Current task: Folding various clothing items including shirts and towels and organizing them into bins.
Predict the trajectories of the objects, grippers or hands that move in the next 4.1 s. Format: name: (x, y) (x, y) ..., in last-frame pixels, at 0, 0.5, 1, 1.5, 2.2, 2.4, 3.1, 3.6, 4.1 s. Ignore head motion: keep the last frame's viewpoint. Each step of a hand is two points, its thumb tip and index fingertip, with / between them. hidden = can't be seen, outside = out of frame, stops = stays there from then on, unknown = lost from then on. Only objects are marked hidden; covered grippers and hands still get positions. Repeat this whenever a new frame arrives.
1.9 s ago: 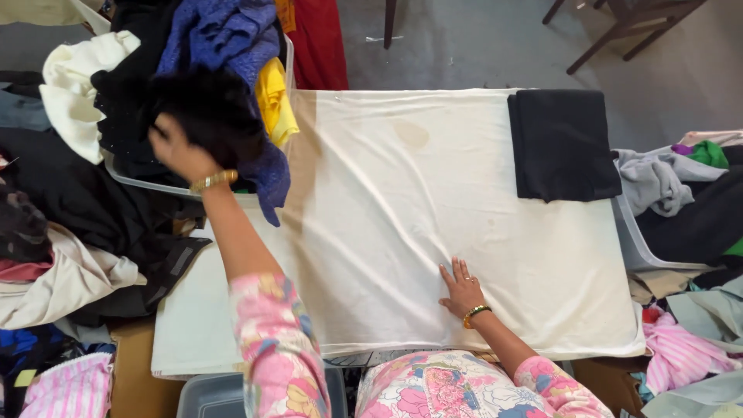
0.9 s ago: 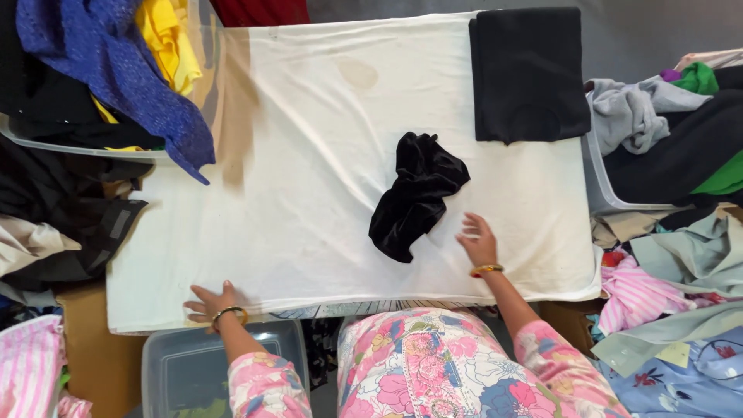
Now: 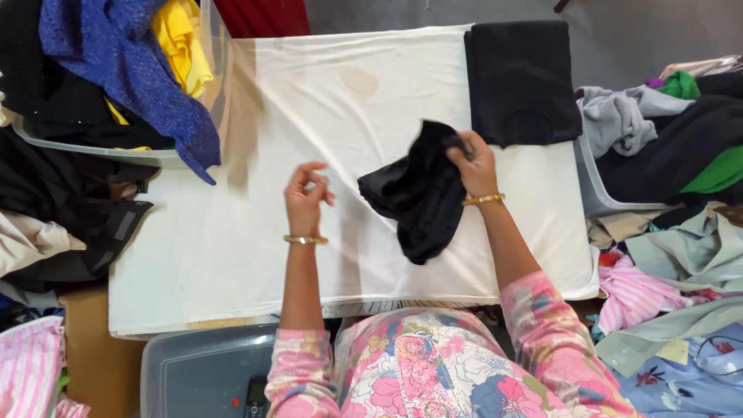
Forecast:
black velvet shorts: (423, 189) (410, 194) (408, 182) (391, 224) (398, 197) (397, 161) (417, 182) (408, 198) (406, 198)
left hand: (326, 180)/(325, 167) (383, 208)/(377, 184) (321, 172)/(315, 160) (337, 214)/(316, 195) (337, 217)/(338, 207) (306, 140)/(307, 134) (337, 246)/(345, 239) (356, 167)/(359, 158) (354, 157)/(347, 149)
right hand: (453, 146)/(454, 148) (408, 259)/(418, 227) (491, 188)/(485, 176) (467, 197)/(468, 183) (469, 182)/(463, 173) (478, 122)/(473, 109) (489, 217)/(477, 209) (463, 199)/(459, 192) (453, 221)/(449, 204)

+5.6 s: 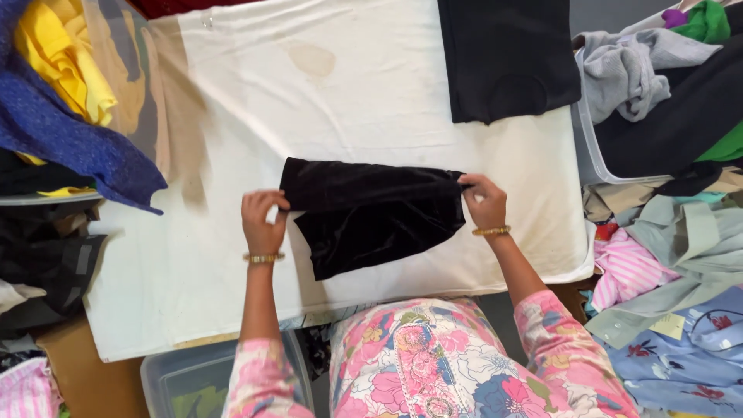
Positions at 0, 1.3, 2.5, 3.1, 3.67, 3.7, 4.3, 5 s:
black velvet shorts: (369, 212) (371, 214) (355, 187) (370, 192) (375, 201) (375, 201) (376, 210) (367, 206)
left hand: (282, 209)/(283, 206) (307, 259)/(305, 252) (262, 198)/(267, 203) (315, 246)/(300, 232) (315, 240)/(292, 223) (314, 242)/(292, 223) (359, 182)/(349, 176) (435, 199)/(447, 189)
right hand: (467, 188)/(464, 178) (454, 219)/(443, 211) (460, 163)/(449, 154) (455, 203)/(442, 196) (449, 196)/(461, 174) (450, 196)/(461, 175) (399, 209)/(400, 186) (463, 208)/(472, 197)

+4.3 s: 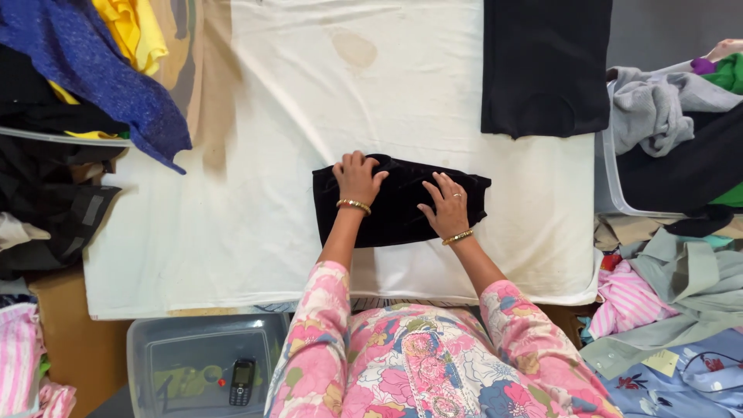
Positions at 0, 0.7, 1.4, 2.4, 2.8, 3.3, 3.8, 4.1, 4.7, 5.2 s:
black velvet shorts: (397, 202) (387, 197) (412, 200) (382, 200) (398, 195) (396, 190) (393, 191) (389, 190) (391, 189) (480, 193)
left hand: (384, 173)/(375, 165) (456, 199)/(470, 191) (392, 209)/(398, 183) (323, 167)/(314, 156) (316, 228)/(310, 218) (340, 236)/(329, 217) (332, 229)/(322, 214) (329, 232)/(322, 214) (337, 227)/(342, 221) (414, 145)/(419, 148)
right hand: (420, 204)/(425, 181) (480, 214)/(489, 204) (438, 212)/(446, 187) (385, 155)/(387, 144) (427, 211)/(433, 190) (479, 223)/(473, 210) (475, 217)/(472, 207) (475, 216)/(467, 205) (464, 207)/(458, 207) (562, 228)/(562, 221)

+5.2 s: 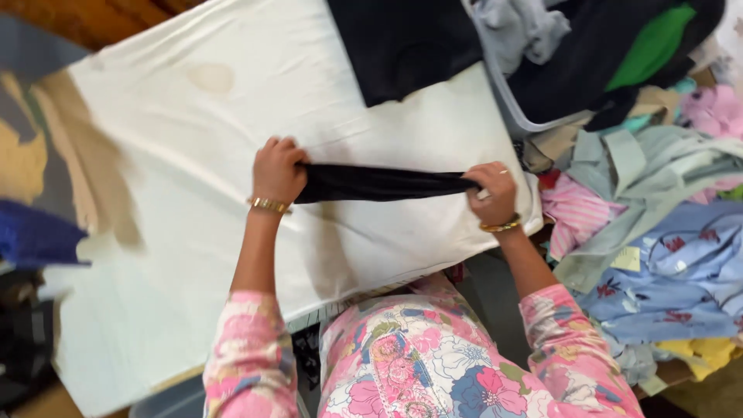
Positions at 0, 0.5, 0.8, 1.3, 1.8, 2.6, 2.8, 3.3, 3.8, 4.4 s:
black velvet shorts: (381, 182) (475, 138) (452, 143) (450, 155) (448, 147) (441, 117) (434, 120) (443, 122) (449, 136) (450, 139)
left hand: (298, 164)/(304, 165) (413, 87)/(423, 94) (393, 109)/(396, 116) (453, 160)/(462, 126) (405, 137)/(392, 107) (435, 146)/(439, 145) (402, 106)/(408, 107) (440, 163)/(410, 142) (428, 183)/(421, 163) (427, 194)/(422, 190)
right hand: (473, 182)/(468, 177) (508, 221)/(504, 208) (468, 226)/(465, 214) (452, 215)/(465, 189) (455, 211)/(471, 189) (477, 122)/(480, 110) (462, 89)/(471, 81) (469, 124)/(489, 97) (485, 139)/(502, 128) (502, 158)/(509, 157)

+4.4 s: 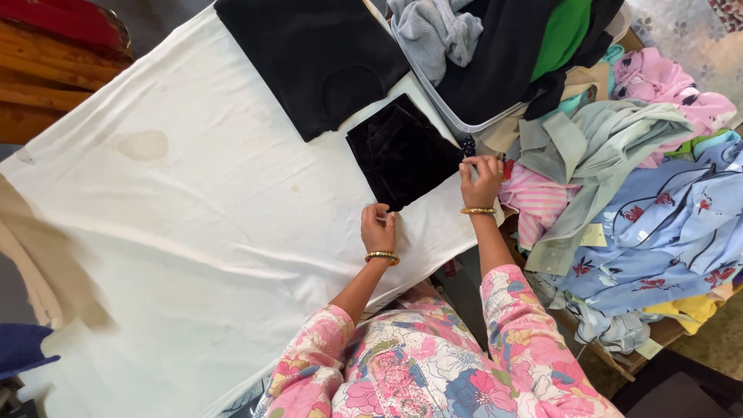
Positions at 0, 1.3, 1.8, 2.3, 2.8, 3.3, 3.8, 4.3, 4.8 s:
left hand: (393, 213)/(386, 210) (379, 150)/(371, 152) (403, 170)/(402, 151) (315, 292)/(290, 274) (240, 370)/(227, 371) (312, 382)/(313, 388) (354, 410)/(356, 407) outside outside
right hand: (459, 163)/(465, 161) (410, 125)/(417, 114) (401, 148)/(393, 128) (399, 146)/(395, 112) (402, 150)/(395, 118) (304, 323)/(278, 330) (302, 416)/outside (286, 282)/(263, 273) (293, 283)/(274, 263)

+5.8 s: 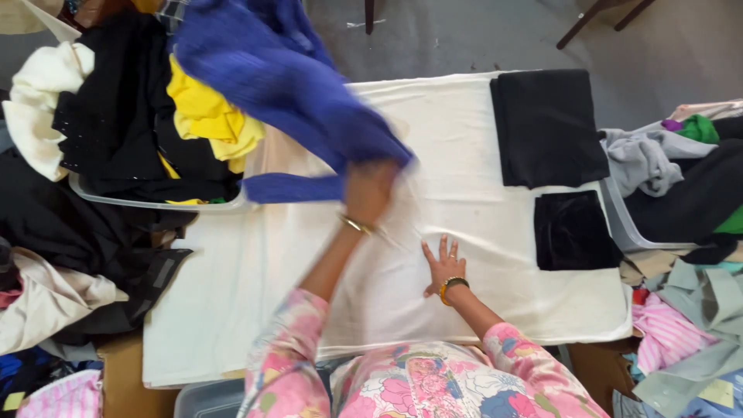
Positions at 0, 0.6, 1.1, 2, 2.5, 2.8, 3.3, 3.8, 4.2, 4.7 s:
blue knit sweater: (296, 99) (404, 191) (413, 200) (426, 216) (455, 230) (407, 213) (472, 237) (668, 260) (380, 218) (386, 214)
left hand: (390, 174)/(392, 165) (301, 271)/(305, 268) (436, 283)/(409, 246) (471, 303)/(476, 280) (407, 267)/(409, 252) (364, 246)/(361, 236) (406, 300)/(411, 289) (527, 389)/(523, 361) (315, 264)/(301, 255) (352, 289)/(324, 284)
right hand: (426, 298)/(423, 240) (479, 283)/(480, 270) (464, 248)/(466, 239) (475, 253)/(468, 243) (527, 234)/(534, 223) (431, 258)/(404, 226) (587, 225)/(592, 216) (538, 137)/(568, 106) (373, 190)/(365, 148) (475, 272)/(471, 254)

